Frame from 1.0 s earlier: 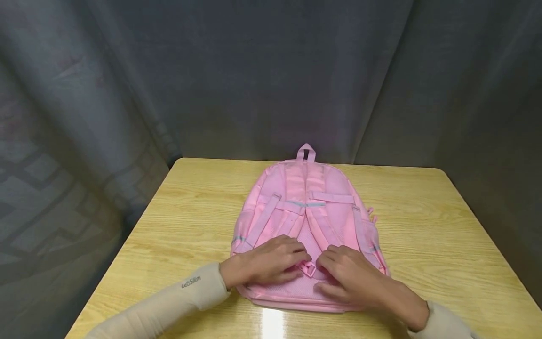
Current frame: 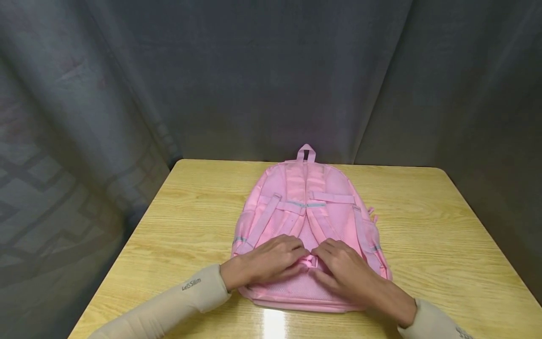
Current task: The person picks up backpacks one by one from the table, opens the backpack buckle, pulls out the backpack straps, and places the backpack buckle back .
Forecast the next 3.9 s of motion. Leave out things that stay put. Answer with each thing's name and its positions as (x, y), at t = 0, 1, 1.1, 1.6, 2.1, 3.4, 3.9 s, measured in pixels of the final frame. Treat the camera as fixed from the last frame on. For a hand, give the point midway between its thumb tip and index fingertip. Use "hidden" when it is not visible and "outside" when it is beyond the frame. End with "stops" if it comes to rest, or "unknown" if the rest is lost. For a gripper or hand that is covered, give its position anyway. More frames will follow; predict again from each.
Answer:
right hand: (314, 264) (314, 254) (314, 255) (314, 256) (315, 256) (324, 254) (327, 252)

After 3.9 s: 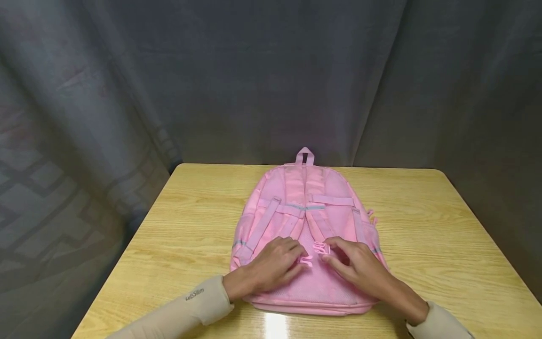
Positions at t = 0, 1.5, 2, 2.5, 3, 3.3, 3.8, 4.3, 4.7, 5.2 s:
left hand: (311, 264) (311, 246) (313, 254) (314, 257) stops
right hand: (327, 255) (321, 257) (319, 260) (318, 261) (327, 261) (327, 264) (323, 261) stops

